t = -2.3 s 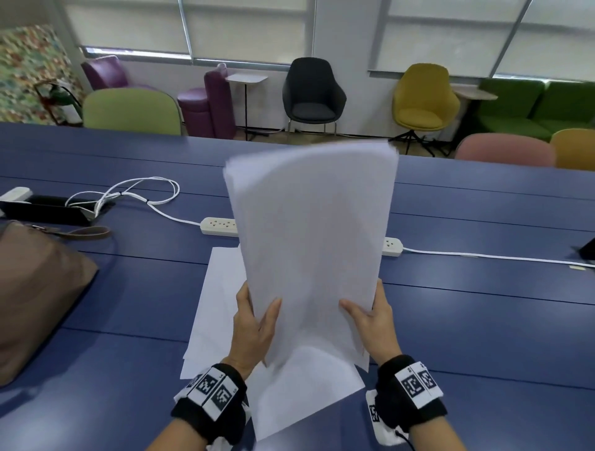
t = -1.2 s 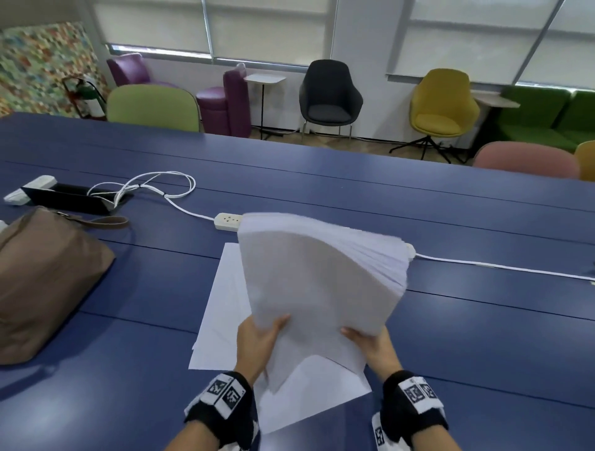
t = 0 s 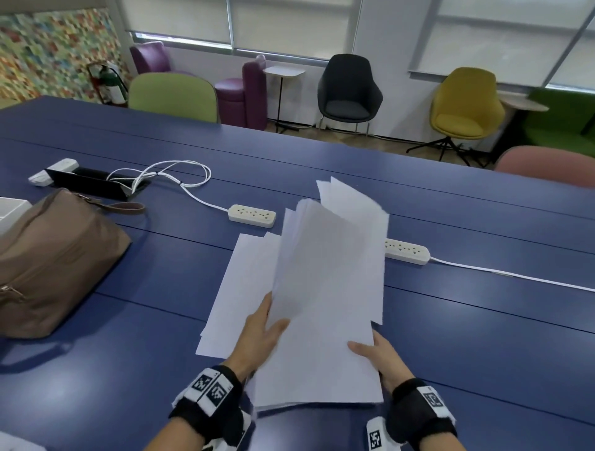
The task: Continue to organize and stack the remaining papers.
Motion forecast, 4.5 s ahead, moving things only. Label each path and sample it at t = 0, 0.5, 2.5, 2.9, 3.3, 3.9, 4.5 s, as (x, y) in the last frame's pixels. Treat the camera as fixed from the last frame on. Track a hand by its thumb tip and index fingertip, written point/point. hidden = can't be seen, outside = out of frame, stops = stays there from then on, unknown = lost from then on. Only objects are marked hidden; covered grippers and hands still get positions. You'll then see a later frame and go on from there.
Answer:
thick stack of white paper: (323, 312) (328, 294) (319, 301) (318, 288) (318, 276) (334, 268) (316, 279)
thin bunch of white sheets: (358, 223) (447, 204) (420, 306) stops
left hand: (288, 315)/(283, 288) (291, 300)/(278, 276) (280, 282)/(283, 273) (284, 273)/(269, 252) (283, 261)/(274, 246) (280, 258)/(270, 241) (276, 278)/(268, 270)
right hand: (341, 346)/(345, 331) (352, 318)/(356, 308) (379, 302)/(360, 293) (425, 290)/(370, 273) (346, 346)/(364, 283) (366, 294)/(372, 281) (337, 298)/(342, 289)

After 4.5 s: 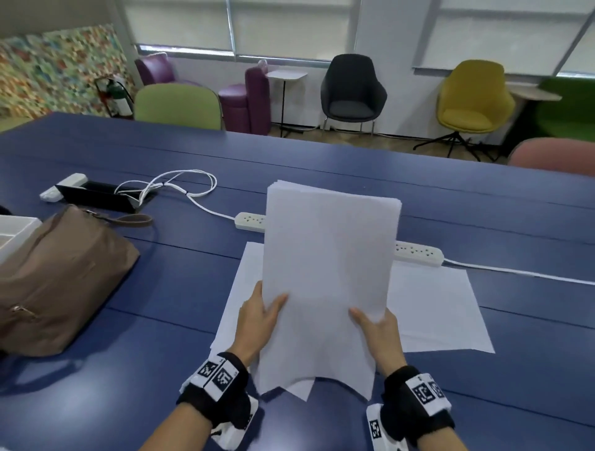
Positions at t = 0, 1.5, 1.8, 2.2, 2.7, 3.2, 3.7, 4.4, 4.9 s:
thick stack of white paper: (325, 288) (291, 252) (302, 273) (294, 296) (280, 296) (276, 291) (284, 299) (286, 283) (287, 266)
left hand: (284, 289)/(275, 280) (235, 277)/(235, 259) (244, 310)/(244, 287) (235, 301)/(236, 274) (194, 305)/(228, 270) (200, 293)/(227, 257) (247, 279)/(244, 264) (238, 270)/(243, 239) (250, 247)/(242, 234)
right hand: (348, 308)/(352, 298) (302, 302)/(314, 282) (321, 321)/(336, 296) (323, 330)/(327, 322) (321, 314)/(363, 269) (319, 305)/(389, 233) (319, 302)/(333, 284) (316, 286)/(343, 247) (325, 263)/(335, 250)

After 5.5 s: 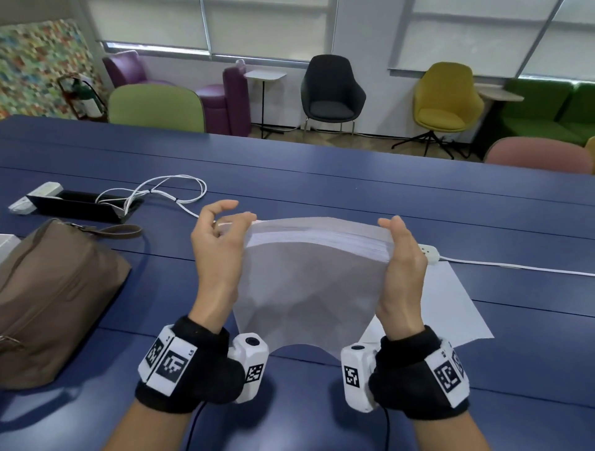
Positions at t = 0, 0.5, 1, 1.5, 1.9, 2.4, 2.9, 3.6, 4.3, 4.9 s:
thick stack of white paper: (311, 284) (312, 288) (288, 257) (362, 245) (412, 312) (411, 311) (411, 342) (424, 373) (486, 283) (434, 308)
thin bunch of white sheets: (444, 307) (444, 307) (444, 307) (444, 307) (444, 307) (444, 307) (420, 321) (416, 426) hidden hidden
left hand: (250, 209)/(239, 202) (233, 200)/(233, 201) (248, 272)/(234, 259) (303, 267)/(297, 254) (361, 281)/(356, 261) (373, 289)/(362, 272) (374, 308)/(364, 325) (391, 350)/(380, 335) (406, 290)/(409, 276) (395, 276)/(372, 250)
right hand: (390, 218)/(372, 221) (394, 217)/(382, 218) (325, 280)/(334, 276) (365, 307)/(370, 300) (390, 355)/(400, 365) (405, 341)/(409, 357) (422, 390)/(418, 379) (457, 419)/(453, 406) (492, 329)/(512, 319) (467, 316)/(477, 304)

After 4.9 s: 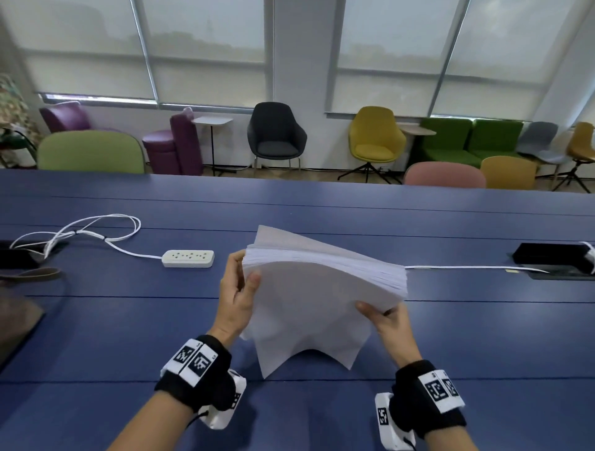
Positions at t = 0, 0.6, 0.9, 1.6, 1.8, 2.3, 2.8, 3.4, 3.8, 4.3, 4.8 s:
thick stack of white paper: (316, 298) (318, 299) (318, 302) (327, 300) (328, 302) (330, 309) (325, 314) (343, 310) (344, 270) (328, 305) (313, 323)
left hand: (261, 267)/(255, 252) (250, 274)/(256, 281) (250, 287)/(265, 292) (286, 268)/(269, 250) (289, 266)/(282, 255) (295, 272)/(280, 255) (295, 273)/(278, 259) (265, 328)/(260, 316) (267, 258)/(260, 250) (273, 296)/(274, 291) (258, 314)/(252, 306)
right hand: (356, 305)/(360, 292) (361, 285)/(363, 279) (351, 291)/(355, 278) (359, 291)/(367, 278) (358, 298)/(364, 292) (369, 270)/(402, 234) (311, 278)/(305, 231) (394, 256)/(400, 250) (418, 267)/(426, 257) (387, 312)/(390, 311) (370, 316)/(374, 294)

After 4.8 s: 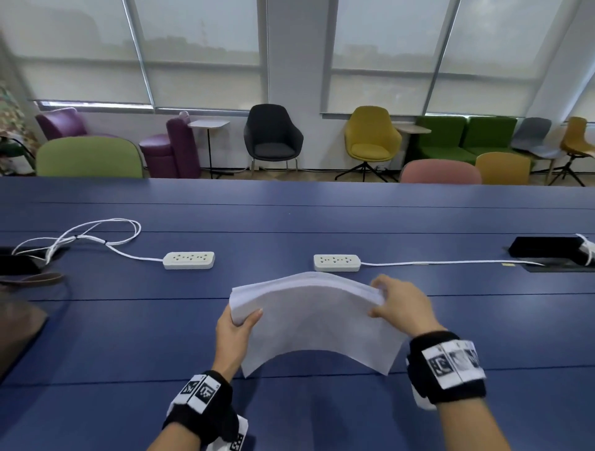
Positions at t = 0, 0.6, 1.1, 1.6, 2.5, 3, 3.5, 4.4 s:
thick stack of white paper: (314, 318) (311, 310) (333, 282) (330, 307) (327, 297) (314, 335) (320, 245) (323, 307)
left hand: (260, 311)/(254, 303) (246, 303)/(238, 300) (300, 249)/(292, 238) (302, 264)/(288, 244) (303, 325)/(299, 324) (287, 362)/(276, 355) (285, 294)/(270, 277) (269, 241)/(270, 232)
right hand: (369, 309)/(372, 289) (326, 280)/(337, 274) (372, 272)/(380, 260) (381, 258)/(377, 245) (346, 337)/(352, 332) (342, 375)/(346, 365) (343, 304)/(354, 289) (378, 245)/(381, 265)

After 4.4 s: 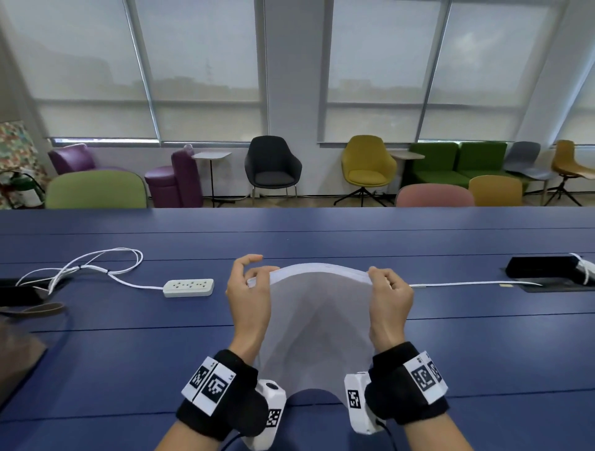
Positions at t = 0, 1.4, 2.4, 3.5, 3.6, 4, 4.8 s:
thick stack of white paper: (316, 330) (326, 326) (310, 358) (325, 313) (326, 311) (328, 315) (324, 326)
left hand: (263, 267)/(265, 258) (291, 340)/(285, 329) (283, 367)/(273, 365) (289, 287)/(275, 275) (285, 262)/(273, 255) (275, 236)/(265, 237) (290, 339)/(278, 324)
right hand: (368, 268)/(370, 288) (339, 351)/(348, 346) (338, 388)/(350, 384) (373, 277)/(377, 275) (387, 252)/(385, 258) (396, 233)/(386, 264) (336, 358)/(345, 347)

